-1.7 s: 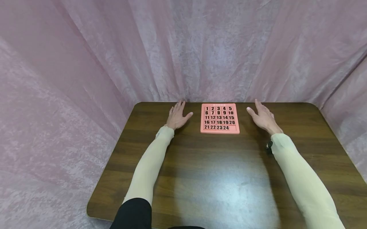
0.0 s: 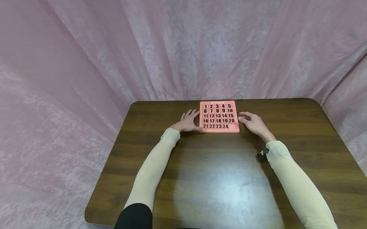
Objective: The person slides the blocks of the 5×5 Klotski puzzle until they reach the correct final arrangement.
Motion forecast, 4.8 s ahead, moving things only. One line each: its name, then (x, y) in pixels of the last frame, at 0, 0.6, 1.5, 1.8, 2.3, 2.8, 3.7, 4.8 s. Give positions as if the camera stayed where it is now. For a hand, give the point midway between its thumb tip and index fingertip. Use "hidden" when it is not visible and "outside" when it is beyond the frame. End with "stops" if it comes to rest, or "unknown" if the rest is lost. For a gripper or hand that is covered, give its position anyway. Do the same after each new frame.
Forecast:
left hand: (201, 120) (201, 120) (201, 120) (201, 120) (201, 120) (200, 120) (222, 126) (221, 124)
right hand: (237, 115) (234, 118) (233, 119) (232, 120) (232, 122) (232, 123) (234, 120) (234, 120)

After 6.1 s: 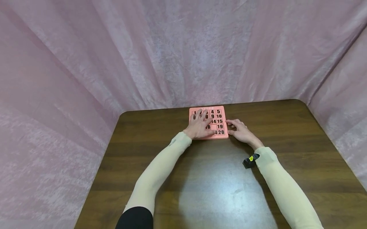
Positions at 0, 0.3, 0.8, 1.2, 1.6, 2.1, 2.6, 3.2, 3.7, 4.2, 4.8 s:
left hand: (212, 124) (212, 125) (212, 126) (214, 129) (207, 125) (210, 125) (208, 119) (207, 121) (206, 123) (201, 120) (206, 120)

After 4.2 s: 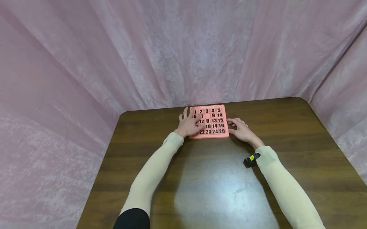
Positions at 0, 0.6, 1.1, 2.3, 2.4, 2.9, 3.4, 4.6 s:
left hand: (202, 119) (207, 119) (206, 119) (204, 125) (204, 124) (203, 122) (210, 125) (207, 117)

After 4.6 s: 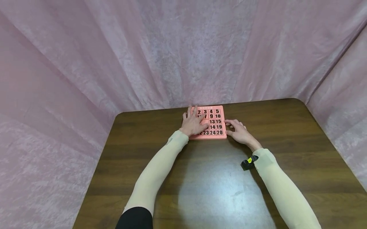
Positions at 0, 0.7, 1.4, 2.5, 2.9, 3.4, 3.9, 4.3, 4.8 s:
left hand: (205, 118) (206, 121) (201, 119) (203, 125) (202, 125) (201, 124) (201, 119) (207, 123) (204, 124)

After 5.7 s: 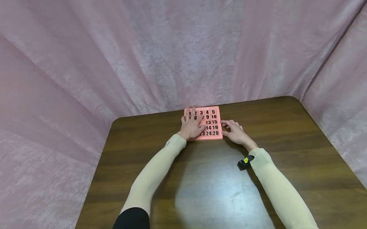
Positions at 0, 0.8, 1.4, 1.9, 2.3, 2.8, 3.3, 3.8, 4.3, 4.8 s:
left hand: (203, 119) (203, 124) (204, 125) (205, 125) (203, 125) (199, 122) (203, 122) (200, 128) (199, 123) (206, 127)

